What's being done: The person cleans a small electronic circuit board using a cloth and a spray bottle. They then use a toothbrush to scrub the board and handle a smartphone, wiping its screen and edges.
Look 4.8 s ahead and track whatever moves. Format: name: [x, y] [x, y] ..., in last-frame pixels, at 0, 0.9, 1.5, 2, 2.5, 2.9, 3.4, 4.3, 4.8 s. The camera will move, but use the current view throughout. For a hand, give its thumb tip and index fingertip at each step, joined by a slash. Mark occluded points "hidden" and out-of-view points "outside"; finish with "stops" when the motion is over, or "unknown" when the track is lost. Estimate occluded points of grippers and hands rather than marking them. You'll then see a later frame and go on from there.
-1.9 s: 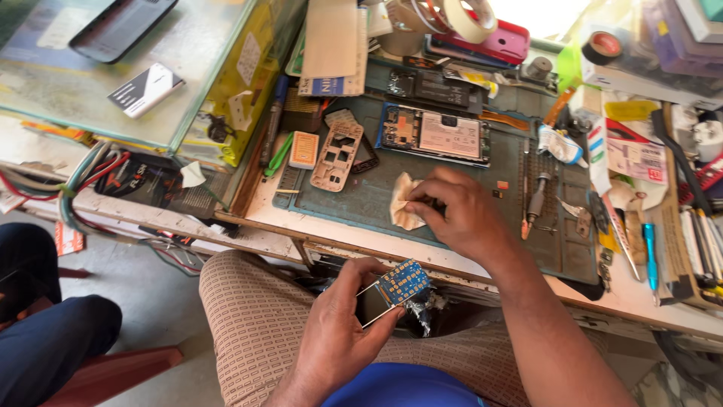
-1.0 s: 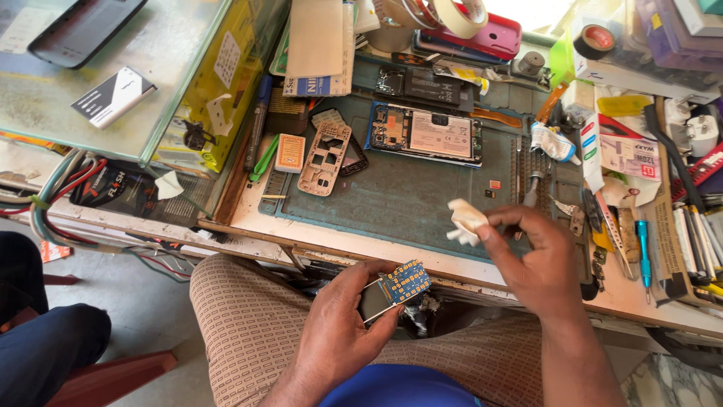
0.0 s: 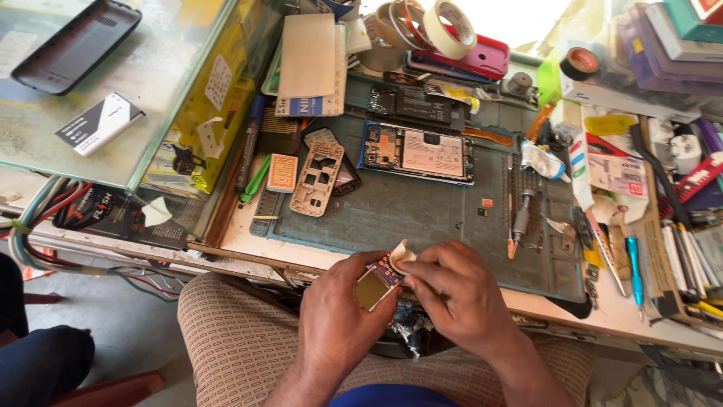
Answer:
cream cleaning cloth: [402, 256] [399, 247] [391, 252] [387, 265] [390, 262] [398, 265] [395, 247] [406, 254] [418, 270]
right hand: [411, 281]/[406, 264] [429, 273]/[396, 253] [418, 276]/[391, 266] [421, 289]/[393, 275] [435, 288]/[395, 271] [443, 294]/[401, 279] [415, 285]/[391, 268] [424, 275]/[405, 257] [404, 275]/[415, 263]

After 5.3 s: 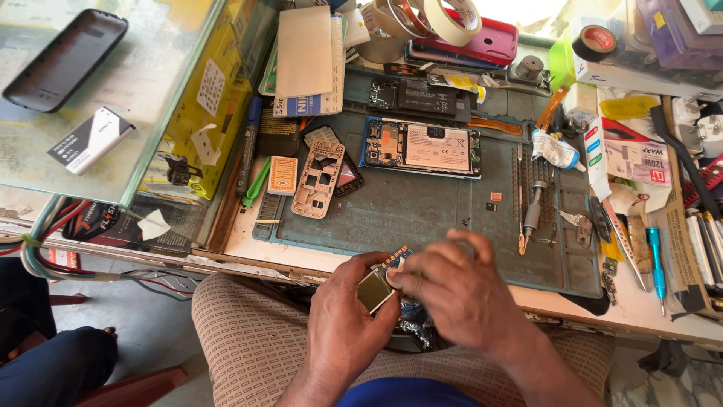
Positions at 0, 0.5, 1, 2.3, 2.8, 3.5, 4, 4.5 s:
right hand: [422, 274]/[392, 278] [411, 272]/[391, 266] [410, 262]/[393, 264] [411, 279]/[390, 272] [421, 288]/[397, 286] [428, 289]/[407, 284] [439, 291]/[410, 285] [418, 289]/[399, 281]

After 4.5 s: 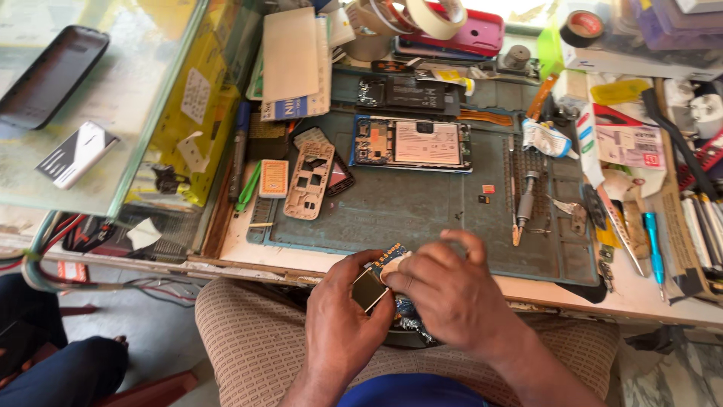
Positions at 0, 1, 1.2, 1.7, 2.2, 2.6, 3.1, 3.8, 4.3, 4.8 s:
small blue circuit board with screen: [377, 279] [385, 290] [380, 294] [390, 302] [399, 307] [393, 307] [385, 293] [401, 294] [414, 303] [419, 312]
cream cleaning cloth: [393, 266] [424, 198] [366, 192] [362, 198] stops
clear spray bottle: hidden hidden hidden hidden hidden hidden outside [703, 341] [519, 378] [466, 355]
left hand: [386, 289]/[376, 253] [395, 306]/[382, 266] [394, 312]/[380, 270] [399, 320]/[386, 276] [409, 328]/[397, 278] [402, 324]/[390, 281] [390, 308]/[378, 271] [407, 312]/[398, 266] [421, 322]/[412, 275] [425, 331]/[416, 281]
right hand: [412, 282]/[393, 275] [428, 205]/[426, 191] [389, 217]/[389, 188] [425, 295]/[416, 262] [441, 286]/[426, 268] [509, 281]/[513, 248] outside [590, 313]/outside outside/[531, 266] [440, 372]/[461, 300]

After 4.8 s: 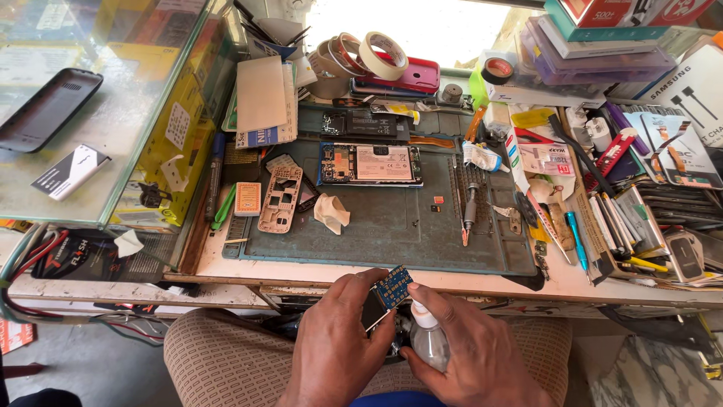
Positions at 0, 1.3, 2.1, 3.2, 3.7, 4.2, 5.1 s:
small blue circuit board with screen: [384, 297] [369, 319] [360, 317] [360, 311] [366, 314] [368, 315] [366, 305]
clear spray bottle: [429, 337] outside outside outside stops
left hand: [390, 314]/[379, 271] [379, 333]/[369, 288] [373, 326]/[361, 285] [371, 323]/[357, 276] [377, 325]/[366, 283] [381, 327]/[370, 285] [372, 319]/[363, 283]
right hand: [408, 354]/[417, 280] [709, 265]/outside outside [642, 158]/[638, 147] [573, 165]/[572, 164] [604, 168]/[596, 159] [458, 184]/[462, 179]

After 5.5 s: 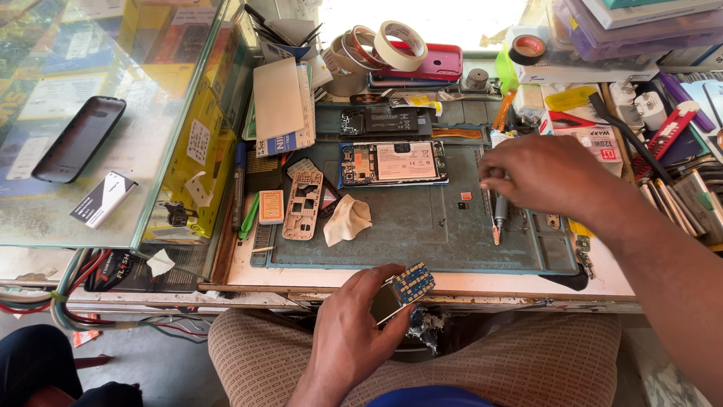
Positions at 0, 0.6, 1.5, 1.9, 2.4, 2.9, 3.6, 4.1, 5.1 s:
small blue circuit board with screen: [401, 293] [418, 247] [420, 258] [420, 256] [412, 252] [415, 252] [410, 250] [413, 254] [419, 254]
left hand: [405, 310]/[395, 269] [418, 264]/[418, 226] [424, 272]/[425, 231] [426, 270]/[426, 232] [415, 269]/[415, 233] [416, 272]/[415, 232] [412, 270]/[412, 232] [417, 270]/[415, 233] [422, 269]/[421, 232]
right hand: [485, 188]/[491, 181] [626, 155]/[632, 159] [501, 282]/[535, 296] [505, 274]/[537, 296] [469, 291]/[474, 254] [473, 291]/[484, 250] [466, 288]/[483, 235] [469, 291]/[476, 253] [492, 290]/[508, 287]

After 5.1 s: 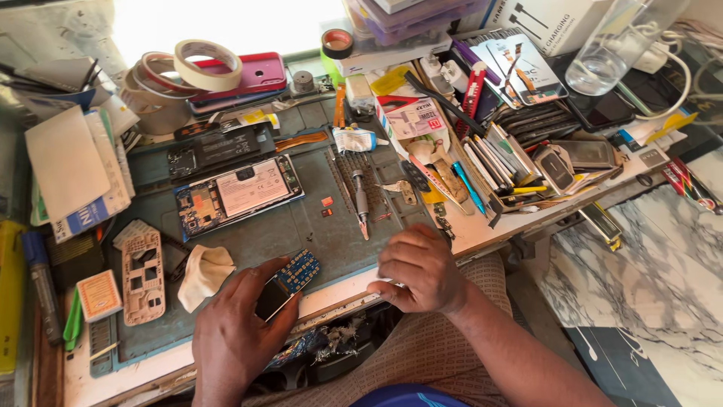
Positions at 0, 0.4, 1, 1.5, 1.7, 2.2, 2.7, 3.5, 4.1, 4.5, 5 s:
crumpled white and blue glue tube: [355, 140] [355, 140] [355, 140] [353, 141] [365, 142] [367, 151] [356, 149] stops
opened smartphone with exposed battery: [239, 196] [239, 196] [239, 196] [239, 196] [239, 196] [239, 196] [227, 195] [226, 195] [197, 213] stops
stack of cards and paper packets: [76, 170] [76, 170] [76, 170] [76, 170] [76, 170] [76, 170] [76, 170] [76, 170] [76, 170] [55, 168] outside
right hand: [366, 291]/[384, 279] [401, 288]/[441, 302] [401, 192]/[414, 189] [362, 156]/[365, 137] [369, 162]/[378, 137] [367, 172]/[378, 147] [262, 222]/[239, 176] [260, 220]/[243, 174] [131, 241]/[112, 207] [112, 196]/[76, 167] [117, 207]/[32, 193]

